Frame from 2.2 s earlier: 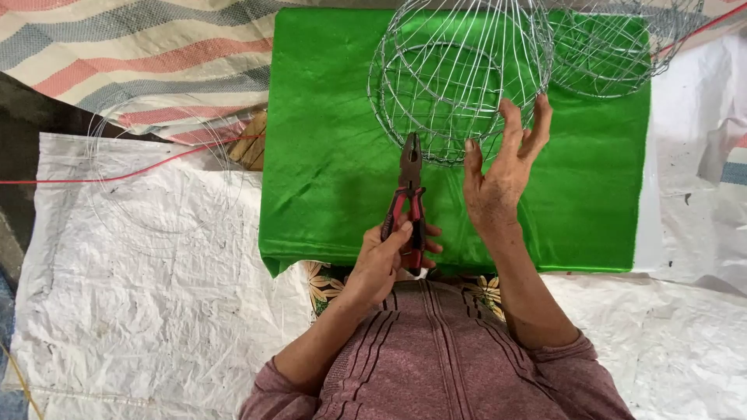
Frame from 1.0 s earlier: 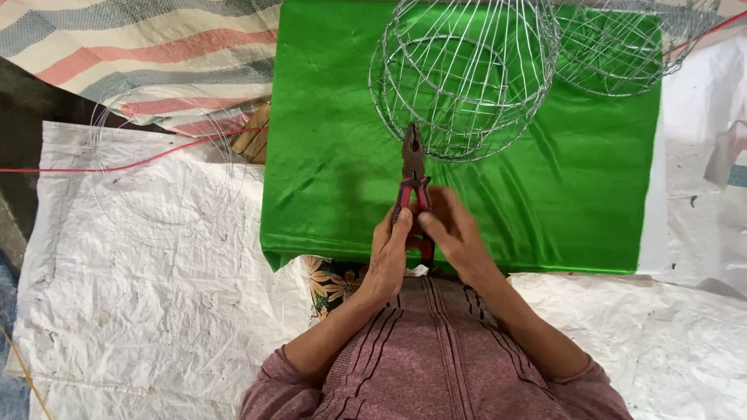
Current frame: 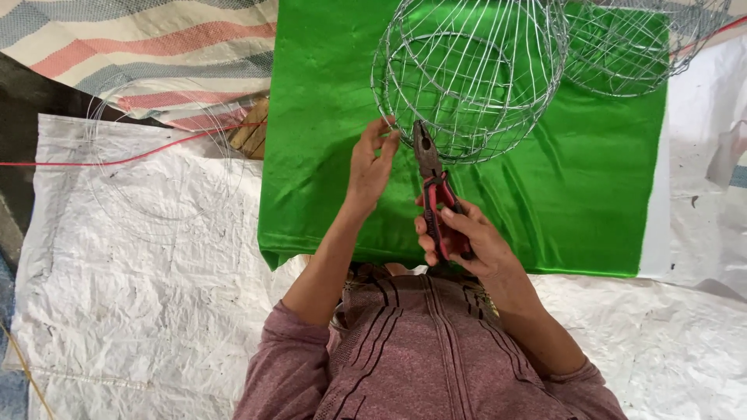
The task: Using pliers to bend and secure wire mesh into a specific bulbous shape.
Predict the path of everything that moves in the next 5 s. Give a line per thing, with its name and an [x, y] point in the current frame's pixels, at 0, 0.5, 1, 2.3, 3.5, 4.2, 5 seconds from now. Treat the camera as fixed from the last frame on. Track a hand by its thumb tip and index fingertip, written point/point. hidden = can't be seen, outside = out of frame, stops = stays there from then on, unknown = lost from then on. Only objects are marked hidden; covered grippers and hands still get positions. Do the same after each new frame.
red and black pliers: [435, 187] [439, 191] [439, 197] [465, 227] [467, 237] [450, 222] [426, 193]
bulbous wire basket: [469, 68] [470, 68] [469, 69] [468, 67] [481, 58] [481, 71] [478, 72]
left hand: [396, 131]/[394, 118] [398, 130]/[408, 124] [395, 132]/[406, 124] [383, 120]/[363, 97] [380, 0]/outside outside/[408, 1] [404, 149]/[408, 130]
right hand: [444, 209]/[426, 203] [452, 210]/[429, 200] [452, 213]/[426, 204] [476, 249]/[456, 229] [468, 263]/[452, 246] [455, 249]/[440, 229] [438, 217]/[422, 206]

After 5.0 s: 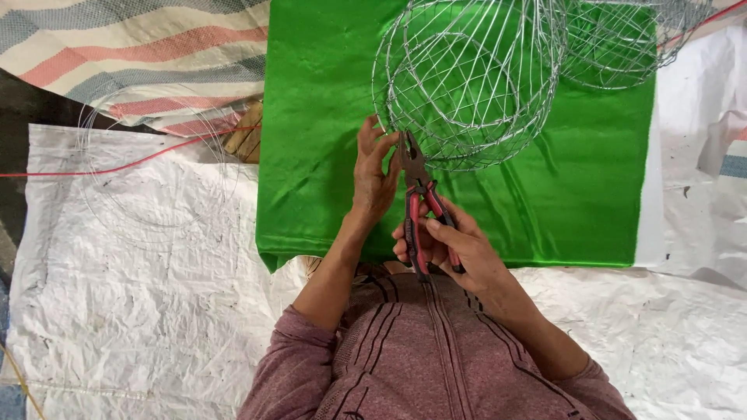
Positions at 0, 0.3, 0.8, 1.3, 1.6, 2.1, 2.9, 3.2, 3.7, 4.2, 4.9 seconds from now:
red and black pliers: [421, 196] [421, 195] [421, 195] [426, 195] [428, 208] [420, 195] [446, 216] [447, 211] [443, 205] [444, 202] [440, 208]
left hand: [397, 151]/[401, 132] [404, 150]/[410, 139] [402, 149]/[407, 136] [402, 147]/[407, 136] [402, 148]/[413, 134] [400, 149]/[411, 137] [387, 145]/[393, 129] [402, 155]/[412, 141] [419, 156]/[421, 143] [417, 153]/[418, 153] [413, 154]/[417, 151]
right hand: [434, 219]/[418, 209] [435, 217]/[419, 209] [430, 214]/[417, 208] [442, 213]/[429, 211] [439, 229]/[425, 221] [428, 215]/[414, 210] [457, 237]/[440, 230] [461, 234]/[442, 224] [456, 226]/[438, 216] [458, 220]/[441, 210] [455, 220]/[440, 219]

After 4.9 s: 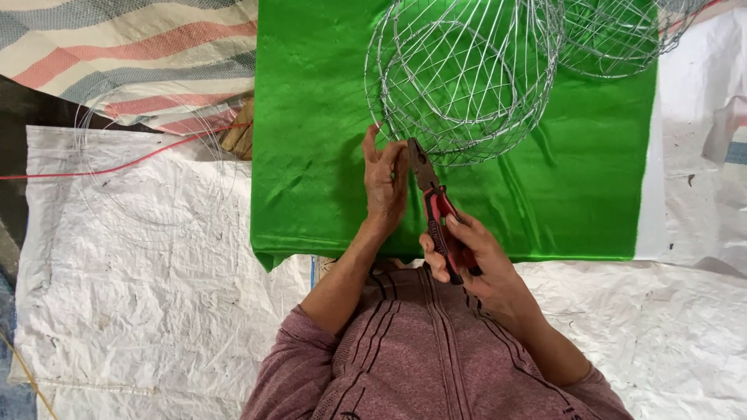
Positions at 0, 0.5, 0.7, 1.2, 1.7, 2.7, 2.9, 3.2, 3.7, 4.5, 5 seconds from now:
red and black pliers: [434, 203] [432, 199] [429, 202] [432, 203] [435, 202] [433, 201] [434, 201] [431, 198] [438, 201] [485, 207] [516, 185]
bulbous wire basket: [463, 65] [461, 63] [465, 62] [464, 62] [464, 62] [467, 60] [467, 60] [467, 63] [467, 64] [459, 53] [466, 38]
left hand: [407, 149]/[411, 146] [405, 147]/[408, 142] [405, 147]/[409, 140] [409, 147]/[411, 137] [410, 142]/[414, 136] [411, 143]/[415, 133] [411, 144]/[416, 134] [413, 146]/[416, 137] [411, 151]/[412, 143] [402, 91]/[411, 80] [435, 50]/[435, 65]
right hand: [449, 214]/[435, 214] [449, 216]/[433, 214] [444, 221]/[430, 211] [446, 222]/[429, 205] [448, 219]/[432, 204] [444, 221]/[428, 208] [445, 223]/[428, 210] [442, 218]/[425, 207] [452, 215]/[433, 207] [497, 239]/[483, 220] [521, 221]/[509, 187]

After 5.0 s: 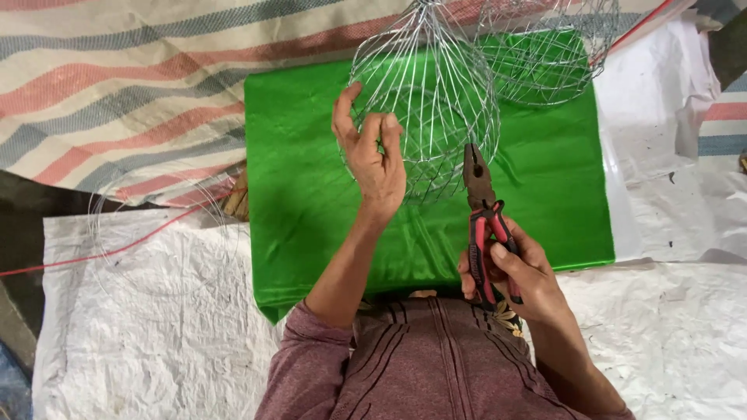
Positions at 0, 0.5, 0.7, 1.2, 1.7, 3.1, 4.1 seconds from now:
red and black pliers: [486, 218] [517, 217] [515, 213] [499, 201] [462, 214] [431, 188] [464, 211]
bulbous wire basket: [420, 103] [467, 96] [464, 100] [453, 110] [426, 115] [423, 120] [416, 115]
left hand: [393, 118]/[396, 130] [414, 71]/[414, 86] [426, 66]/[418, 91] [395, 71]/[391, 70] [402, 136]/[397, 133] [402, 147]/[395, 163] [381, 150]/[375, 149]
right hand: [496, 250]/[480, 220] [527, 253]/[508, 234] [526, 249]/[505, 233] [513, 236]/[488, 215] [485, 244]/[466, 235] [444, 216]/[428, 211] [483, 241]/[468, 228]

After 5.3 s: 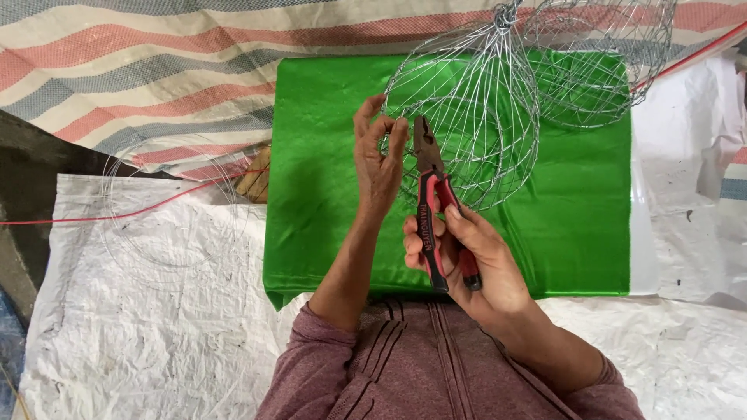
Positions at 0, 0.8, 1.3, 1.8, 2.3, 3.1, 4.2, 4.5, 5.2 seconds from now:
red and black pliers: [435, 190] [425, 182] [425, 180] [438, 198] [446, 200] [444, 193] [480, 219] [467, 210] [465, 201]
bulbous wire basket: [462, 117] [463, 113] [462, 115] [440, 107] [452, 109] stops
left hand: [401, 120]/[403, 139] [410, 126]/[407, 136] [408, 124]/[408, 138] [413, 143]/[409, 149] [417, 137]/[414, 152] [414, 137]/[410, 158] [428, 149]/[425, 143] [429, 146]/[428, 145] [437, 153]/[428, 156]
right hand: [455, 212]/[427, 205] [440, 200]/[413, 187] [440, 196]/[409, 182] [454, 228]/[428, 194] [467, 229]/[437, 205] [463, 212]/[441, 206] [497, 248]/[484, 238] [487, 239]/[469, 227] [485, 226]/[468, 220]

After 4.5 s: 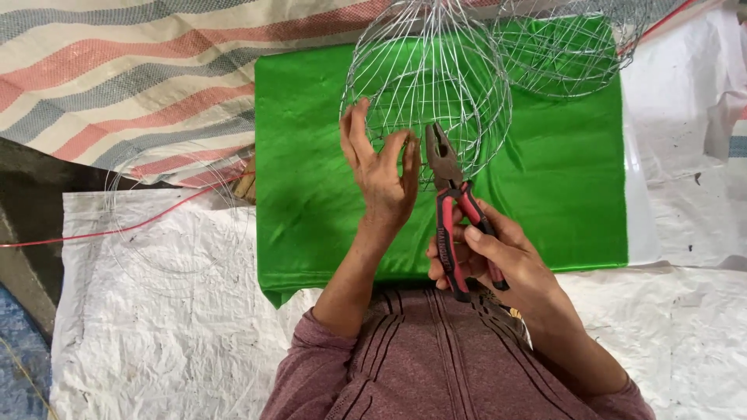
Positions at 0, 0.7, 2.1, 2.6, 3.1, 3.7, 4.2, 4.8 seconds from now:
red and black pliers: [453, 201] [450, 191] [491, 220] [444, 225] [429, 211] [428, 204] [428, 206] [429, 210]
left hand: [411, 136]/[410, 135] [420, 142]/[411, 146] [369, 86]/[367, 108] [371, 143]/[369, 146] [387, 152]/[396, 144] stops
right hand: [475, 230]/[457, 218] [472, 217]/[455, 210] [510, 251]/[490, 240] [467, 249]/[446, 237] [452, 233]/[432, 223] [452, 223]/[432, 208] [441, 232]/[426, 212] [445, 233]/[429, 219]

